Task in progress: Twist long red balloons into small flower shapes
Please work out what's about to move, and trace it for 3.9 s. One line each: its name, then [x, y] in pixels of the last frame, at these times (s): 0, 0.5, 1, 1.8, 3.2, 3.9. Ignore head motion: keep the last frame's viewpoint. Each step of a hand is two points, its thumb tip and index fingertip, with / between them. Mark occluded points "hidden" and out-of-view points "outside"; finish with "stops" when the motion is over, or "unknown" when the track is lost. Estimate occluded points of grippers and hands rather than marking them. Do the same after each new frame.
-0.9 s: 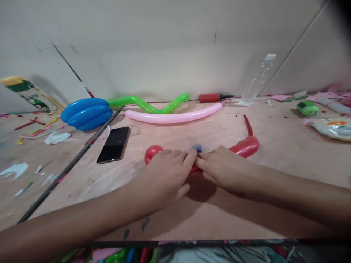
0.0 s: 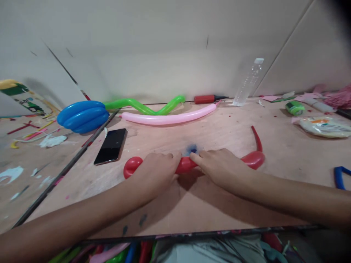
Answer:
long red balloon: [186, 164] [191, 161] [198, 160] [202, 154] [190, 155] [193, 147]
left hand: [179, 170]/[174, 164] [181, 165]/[178, 159] [180, 161]/[186, 156] [189, 166]/[183, 154] [180, 164]/[170, 160] [194, 163]/[199, 163]
right hand: [198, 166]/[196, 163] [199, 163]/[199, 157] [208, 166]/[210, 159] [227, 159]/[226, 153] [193, 158]/[202, 157] [189, 147]/[191, 150]

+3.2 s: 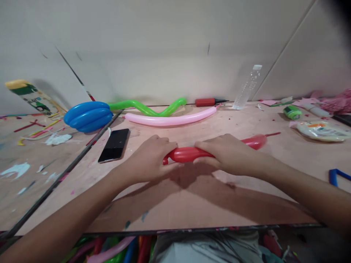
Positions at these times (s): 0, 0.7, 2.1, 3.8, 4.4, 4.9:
long red balloon: [191, 154] [194, 146] [177, 150] [156, 104] [184, 187] [175, 180]
left hand: [182, 163]/[172, 159] [195, 161]/[199, 162] [172, 128]/[174, 131] unknown
right hand: [194, 157]/[203, 156] [191, 146]/[192, 149] [173, 136]/[166, 118] [182, 103]/[163, 57] [204, 165]/[196, 158] [186, 189]/[180, 168]

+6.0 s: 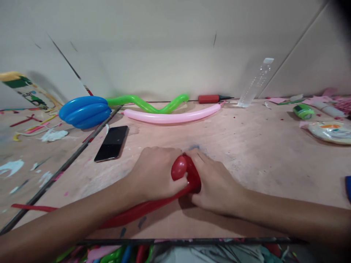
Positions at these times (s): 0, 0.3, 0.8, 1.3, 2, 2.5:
long red balloon: [184, 175] [183, 178] [175, 165] [177, 167] [185, 186] [190, 197]
left hand: [184, 174]/[177, 171] [191, 191]/[180, 174] [178, 168]/[176, 163] [185, 176]/[177, 162] [189, 193]/[182, 193] [193, 200]/[192, 189]
right hand: [195, 189]/[183, 165] [192, 185]/[184, 165] [190, 176]/[177, 146] [181, 181]/[174, 156] [198, 191]/[198, 192] [198, 202]/[195, 213]

